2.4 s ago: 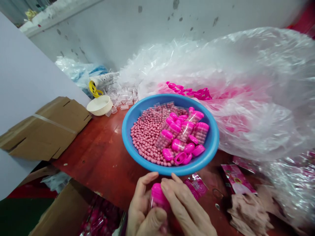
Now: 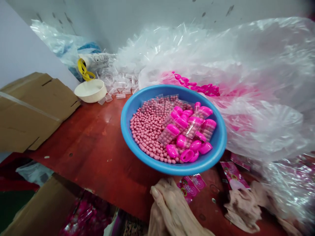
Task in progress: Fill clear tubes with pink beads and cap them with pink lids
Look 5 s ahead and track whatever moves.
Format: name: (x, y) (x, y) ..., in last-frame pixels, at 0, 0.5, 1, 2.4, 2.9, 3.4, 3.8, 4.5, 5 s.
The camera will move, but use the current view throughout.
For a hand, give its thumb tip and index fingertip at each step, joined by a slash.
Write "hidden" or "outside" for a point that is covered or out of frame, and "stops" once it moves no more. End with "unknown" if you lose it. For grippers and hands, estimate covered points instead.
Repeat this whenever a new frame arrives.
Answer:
clear bead tube with pink lid: hidden hidden hidden (234, 176) (211, 130) (214, 128) (214, 133) stops
clear tube of pink beads: hidden hidden hidden hidden hidden hidden (153, 124) (162, 142) (174, 149)
right hand: (159, 191)/(152, 195) (158, 192)/(154, 197) (159, 194)/(155, 202) (237, 182)/(214, 167) (209, 132)/(207, 120) (208, 136)/(201, 125) (185, 152)/(174, 146) (183, 139)/(176, 134) (190, 143)/(185, 135)

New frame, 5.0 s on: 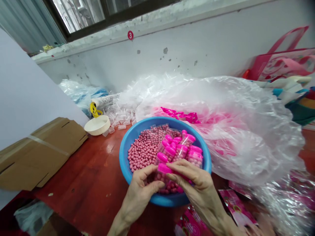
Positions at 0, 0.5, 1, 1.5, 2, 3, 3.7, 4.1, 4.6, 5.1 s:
clear tube of pink beads: (162, 178) (159, 178) (157, 179) (157, 178) (157, 178) (157, 179) (156, 177) (155, 179) (154, 179) (150, 179)
pink flip lid: (165, 168) (161, 170) (160, 171) (161, 172) (161, 172) (158, 169) (159, 169) (157, 172) (154, 170) (152, 167)
left hand: (165, 183)/(168, 170) (163, 179)/(165, 173) (162, 177)/(165, 172) (163, 178)/(165, 163) (162, 178)/(161, 159) (162, 172)/(163, 168) (160, 173)/(156, 154) (160, 176)/(163, 167) (158, 174)/(160, 171) (148, 164)/(154, 163)
right hand: (171, 171)/(164, 165) (175, 179)/(164, 167) (173, 181)/(161, 170) (164, 180)/(158, 166) (166, 184)/(161, 162) (155, 181)/(158, 175) (161, 180)/(163, 150) (160, 191)/(156, 176) (154, 189)/(155, 179) (151, 182)/(154, 170)

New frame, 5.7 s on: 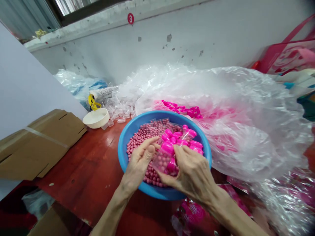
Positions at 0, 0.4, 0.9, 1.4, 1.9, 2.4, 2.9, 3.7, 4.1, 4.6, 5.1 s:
clear tube of pink beads: (163, 159) (159, 170) (166, 149) (189, 164) (176, 173) stops
pink flip lid: (167, 148) (165, 162) (172, 141) (173, 150) (173, 160) (173, 160) (173, 160) (173, 160) hidden hidden hidden
clear tube of pink beads: hidden hidden hidden hidden hidden (147, 158) (157, 173) (160, 175) (165, 169) (167, 174) (167, 174)
pink flip lid: hidden hidden hidden hidden hidden hidden hidden (196, 151) (170, 158) (172, 169) (171, 167)
left hand: (155, 146)/(160, 141) (169, 171)/(169, 160) (157, 148)/(155, 136) (157, 133)/(158, 127) (157, 130)/(155, 128) (151, 160)/(150, 160) (161, 176)/(162, 178) (165, 182)/(164, 178) (169, 175)/(168, 157) (170, 180)/(172, 164) (171, 182)/(174, 164)
right hand: (164, 163)/(174, 159) (159, 178)/(163, 155) (162, 152)/(173, 143) (182, 135)/(189, 126) (179, 183)/(161, 169) (193, 162)/(193, 167) (190, 173)/(189, 178) (208, 152)/(204, 154) (194, 173)/(185, 165) (194, 184)/(182, 178) (184, 176)/(170, 160)

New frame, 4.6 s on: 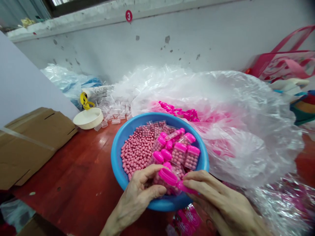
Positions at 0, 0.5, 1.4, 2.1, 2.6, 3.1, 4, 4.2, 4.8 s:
clear tube of pink beads: (164, 182) (164, 182) (164, 179) (162, 180) (161, 182) (160, 180) (158, 182) (154, 180) (152, 187)
pink flip lid: (169, 176) (168, 174) (167, 170) (164, 171) (165, 175) (164, 172) (162, 172) (157, 169) (152, 172)
left hand: (166, 189)/(168, 170) (168, 190)/(170, 170) (166, 185)/(168, 184) (165, 183)/(167, 171) (167, 186)/(172, 177) (162, 179)/(163, 164) (163, 178)/(156, 155) (157, 174)/(152, 151) (155, 171)/(153, 169)
right hand: (192, 194)/(180, 187) (182, 185)/(167, 167) (183, 176)/(172, 167) (169, 184)/(167, 169) (175, 182)/(166, 178) (157, 195)/(163, 170) (177, 166)/(180, 159) (161, 176)/(157, 162) (152, 187)/(151, 162)

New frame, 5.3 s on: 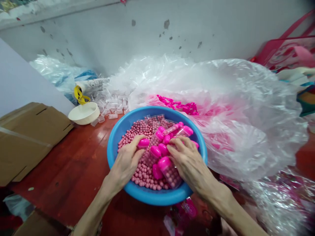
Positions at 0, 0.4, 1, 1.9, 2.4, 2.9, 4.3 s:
clear tube of pink beads: (142, 151) (151, 155) (154, 154) (152, 155) (150, 151) (150, 151) hidden
pink flip lid: (143, 143) (155, 147) (158, 147) (155, 148) (153, 144) stops
pink flip lid: hidden hidden hidden (175, 181) (175, 181) hidden (181, 170)
left hand: (144, 150)/(148, 139) (150, 152)/(162, 144) (160, 147)/(162, 151) (152, 149)/(161, 144) (141, 135)/(143, 127) (142, 128)/(141, 125) (182, 187)/(182, 178)
right hand: (171, 155)/(166, 149) (182, 158)/(176, 162) (173, 146)/(170, 147) (175, 142)/(173, 145) (189, 178)/(174, 167) unknown

